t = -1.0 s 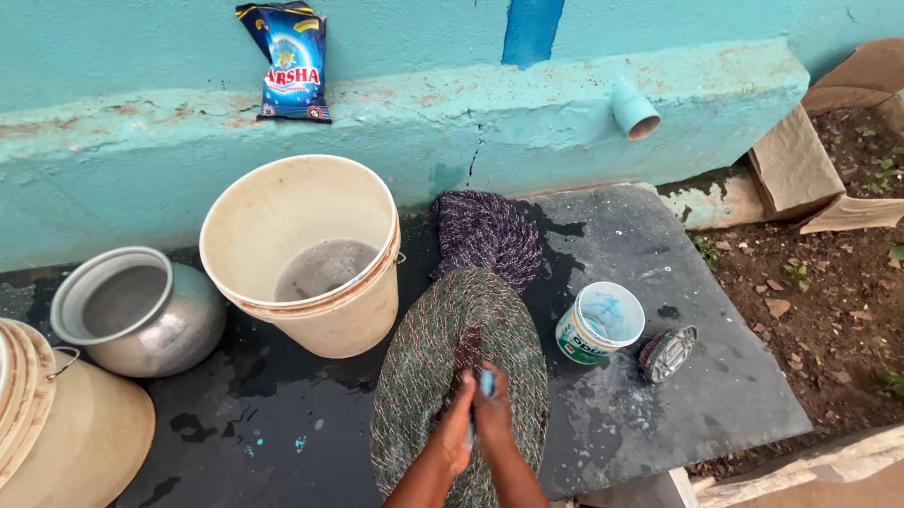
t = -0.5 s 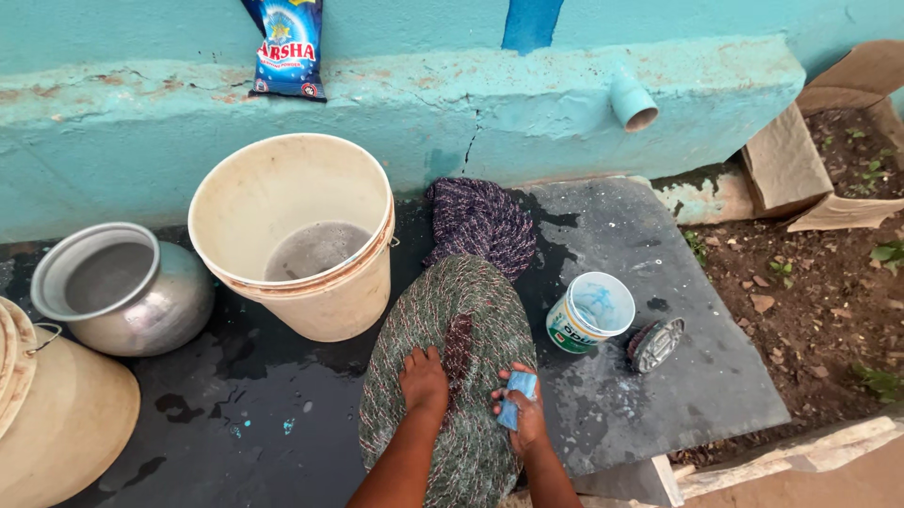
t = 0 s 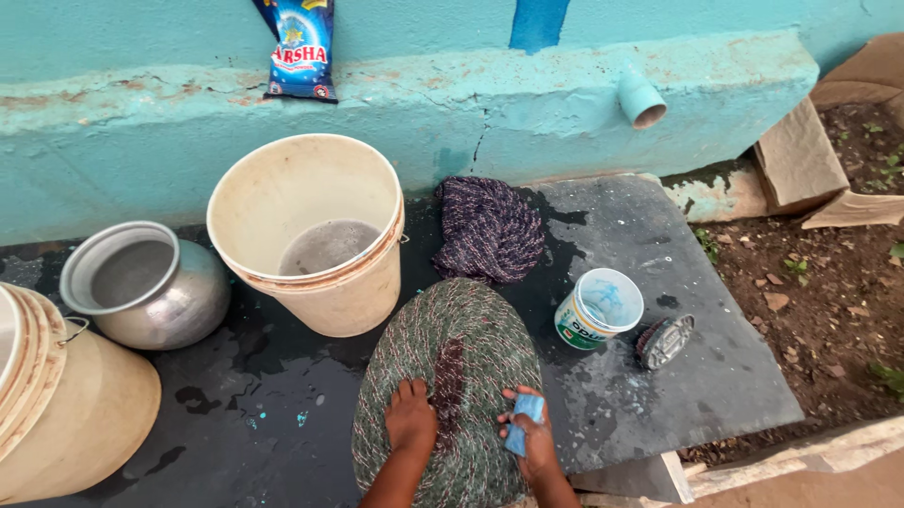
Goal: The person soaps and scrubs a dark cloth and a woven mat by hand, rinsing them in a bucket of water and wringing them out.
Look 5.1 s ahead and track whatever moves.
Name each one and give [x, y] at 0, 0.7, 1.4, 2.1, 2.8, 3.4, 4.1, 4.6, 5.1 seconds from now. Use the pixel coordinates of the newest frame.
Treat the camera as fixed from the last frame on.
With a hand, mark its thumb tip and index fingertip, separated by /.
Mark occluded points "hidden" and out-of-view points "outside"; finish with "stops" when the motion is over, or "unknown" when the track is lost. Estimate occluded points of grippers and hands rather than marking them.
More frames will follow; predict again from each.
green oval woven mat: [446, 395] [441, 387] [452, 374] [450, 379] [447, 396] [450, 402] [475, 318] [487, 257] [476, 268]
blue soap bar: [524, 422] [514, 330] [413, 308] [532, 378] [532, 426] [538, 436] [520, 309] [525, 305] [523, 369]
left hand: [429, 408]/[420, 384] [467, 357]/[456, 323] [464, 363]/[434, 335] [462, 351]/[436, 326] [427, 411]/[408, 380] [415, 440]/[357, 410] [485, 285]/[478, 266] [467, 256]/[475, 231] [395, 245]/[387, 237]
right hand: [514, 419]/[520, 388] [510, 341]/[510, 326] [423, 315]/[411, 300] [525, 390]/[528, 361] [525, 431]/[531, 408] [523, 442]/[545, 408] [502, 302]/[513, 270] [506, 311]/[516, 282] [513, 385]/[520, 356]

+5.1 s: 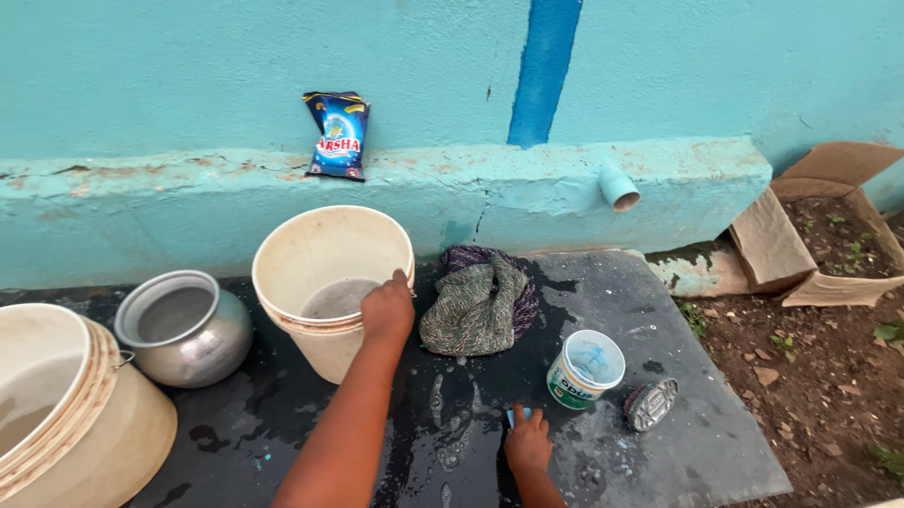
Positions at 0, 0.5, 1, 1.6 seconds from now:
blue soap bar: [518, 416] [508, 425] [530, 443] [530, 443]
cream plastic bucket: [333, 289] [345, 286] [359, 296] [372, 317]
left hand: [407, 293]/[400, 287] [404, 301]/[405, 302] [415, 344]/[415, 333] [419, 395]/[419, 370]
right hand: [509, 433]/[516, 405] [500, 439]/[509, 410] [474, 378]/[491, 349] [437, 350]/[439, 305]

